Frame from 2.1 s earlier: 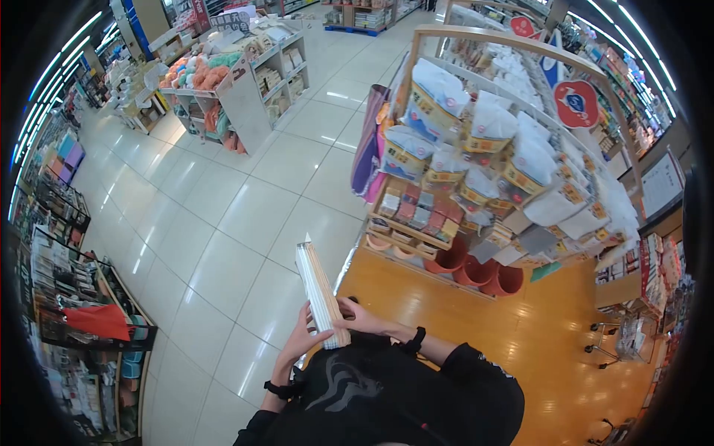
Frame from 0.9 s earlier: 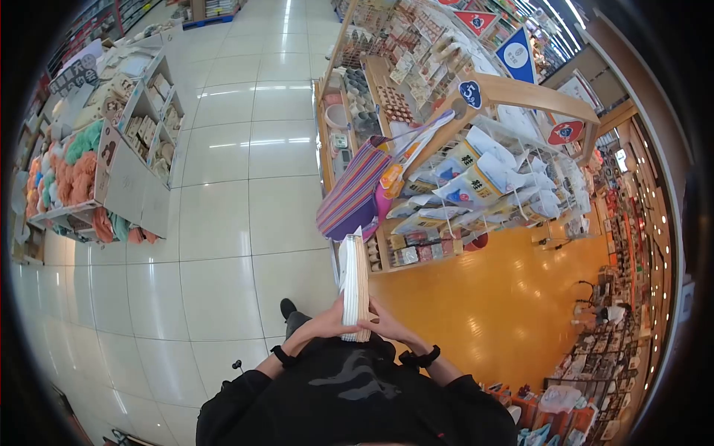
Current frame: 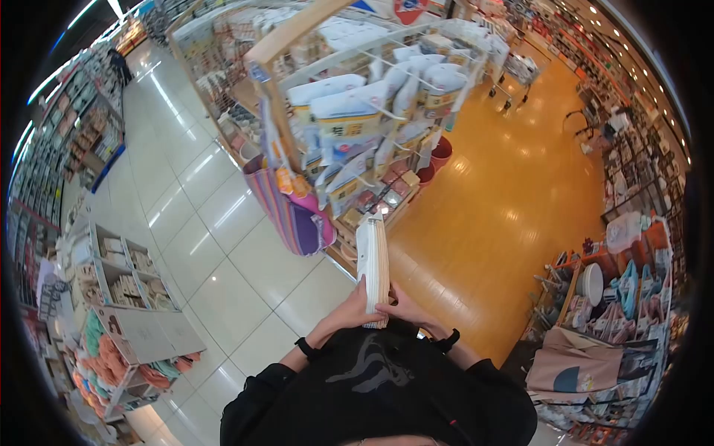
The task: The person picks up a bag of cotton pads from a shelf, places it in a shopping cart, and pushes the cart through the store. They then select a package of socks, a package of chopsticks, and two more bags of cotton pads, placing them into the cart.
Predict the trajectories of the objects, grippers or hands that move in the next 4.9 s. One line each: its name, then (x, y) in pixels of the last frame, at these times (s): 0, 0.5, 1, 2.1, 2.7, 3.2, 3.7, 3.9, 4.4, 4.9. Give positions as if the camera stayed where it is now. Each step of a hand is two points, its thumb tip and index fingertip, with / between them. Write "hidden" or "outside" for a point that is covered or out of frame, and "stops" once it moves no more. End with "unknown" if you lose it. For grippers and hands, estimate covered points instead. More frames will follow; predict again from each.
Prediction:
stack of flat white packages: (374, 270) (479, 247) (516, 216) (552, 143) (541, 103) (534, 79) (517, 59) (509, 51) (507, 31) (500, 21)
left hand: (383, 316)/(375, 275) (481, 278)/(483, 243) (519, 237)/(518, 213) (561, 155)/(551, 142) (539, 95)/(537, 96) (532, 65)/(529, 68) (514, 50)/(511, 53) (507, 43)/(505, 45) (508, 28)/(505, 27) (502, 19)/(499, 18)
right hand: (377, 307)/(377, 280) (486, 271)/(483, 257) (520, 232)/(519, 223) (561, 144)/(558, 145) (550, 105)/(547, 103) (546, 83)/(541, 82) (528, 58)/(523, 59) (524, 55)/(521, 57) (525, 68)/(524, 70) (526, 61)/(525, 63)

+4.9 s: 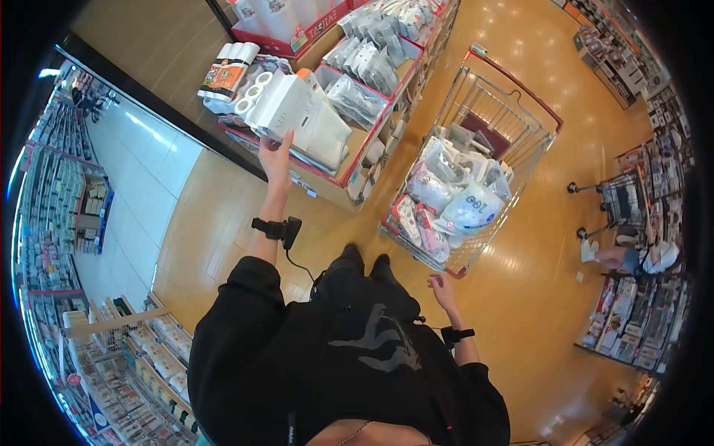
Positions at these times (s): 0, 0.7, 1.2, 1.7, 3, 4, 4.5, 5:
stack of flat white packages: (301, 120) (350, 87) (330, 95) (321, 104) (312, 105) stops
left hand: (291, 131)/(280, 124) (333, 89)/(318, 85) (309, 89)/(295, 79) (307, 103)/(294, 88) (336, 131)/(338, 122) (348, 192)/(346, 192) (365, 216)/(362, 216) (322, 107)/(301, 96)
right hand: (431, 278)/(431, 275) (406, 240)/(406, 241) (404, 227)/(405, 229) (400, 222)/(401, 223) (412, 242)/(415, 242) (439, 222)/(445, 216) (432, 231)/(435, 217) (439, 233)/(444, 219)

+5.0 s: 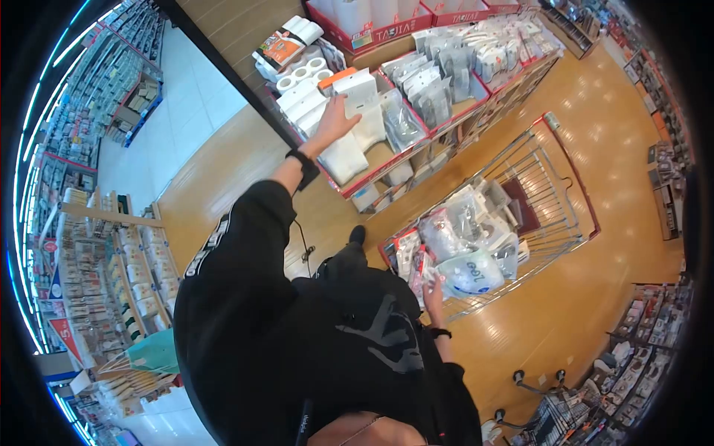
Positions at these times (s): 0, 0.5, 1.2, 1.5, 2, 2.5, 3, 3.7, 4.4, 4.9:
stack of flat white packages: (361, 106) (367, 107) (389, 111) (373, 101) (344, 150) (334, 150) (340, 148) stops
left hand: (360, 116)/(345, 96) (356, 94)/(337, 77) (372, 114)/(366, 96) (349, 105)/(331, 95) (328, 151)/(316, 139) (316, 148)/(301, 133) (319, 140)/(308, 122) (348, 130)/(347, 116) (365, 226)/(367, 213) (357, 235)/(355, 223)
right hand: (423, 284)/(435, 272) (411, 295)/(423, 290) (418, 284)/(426, 280) (415, 282)/(423, 278) (403, 235)/(405, 230) (348, 175)/(355, 152) (354, 163)/(363, 143) (428, 293)/(431, 289) (475, 266)/(484, 253) (420, 277)/(422, 278)

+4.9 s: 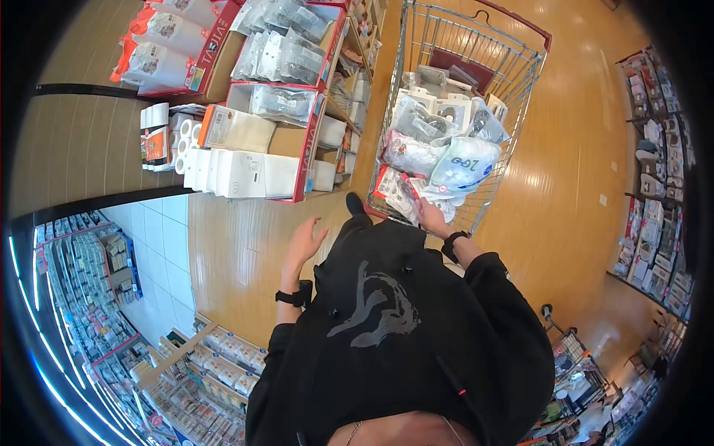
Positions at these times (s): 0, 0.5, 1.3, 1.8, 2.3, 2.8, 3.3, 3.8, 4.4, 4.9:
white cotton pad bag with red label: (422, 198) (392, 176) (312, 199) (309, 211) (316, 193) (286, 150) (298, 207) (316, 283) (297, 309) (262, 299)
white cotton pad bag with red label: (393, 192) (393, 192) (393, 192) (390, 183) (420, 185) (402, 175) (362, 216) (373, 246) (326, 284) (292, 261)
left hand: (326, 229)/(318, 219) (337, 153)/(347, 146) (303, 212)/(294, 201) (301, 225)/(290, 216) (309, 204)/(300, 195) (287, 179)/(270, 163) (334, 255)/(319, 224) (284, 243)/(316, 232) (283, 296)/(283, 283) (247, 316)/(248, 291)
right hand: (418, 208)/(421, 207) (442, 169)/(446, 163) (415, 219)/(428, 207) (393, 201)/(402, 175) (439, 188)/(440, 175) (434, 172)/(418, 166) (397, 204)/(376, 194) (398, 226)/(379, 208) (347, 255)/(343, 244) (330, 254)/(322, 243)

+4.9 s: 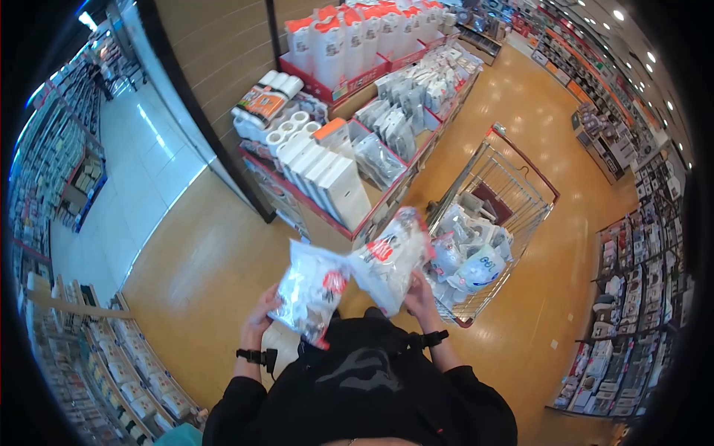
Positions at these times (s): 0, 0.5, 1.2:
white cotton pad bag with red label: (311, 292) (282, 263) (276, 289)
white cotton pad bag with red label: (392, 259) (340, 280) (336, 303)
left hand: (282, 301)/(288, 281) (282, 294)/(278, 272) (276, 321)/(269, 298)
right hand: (412, 271)/(398, 265) (366, 270)/(353, 268) (349, 315)/(345, 294)

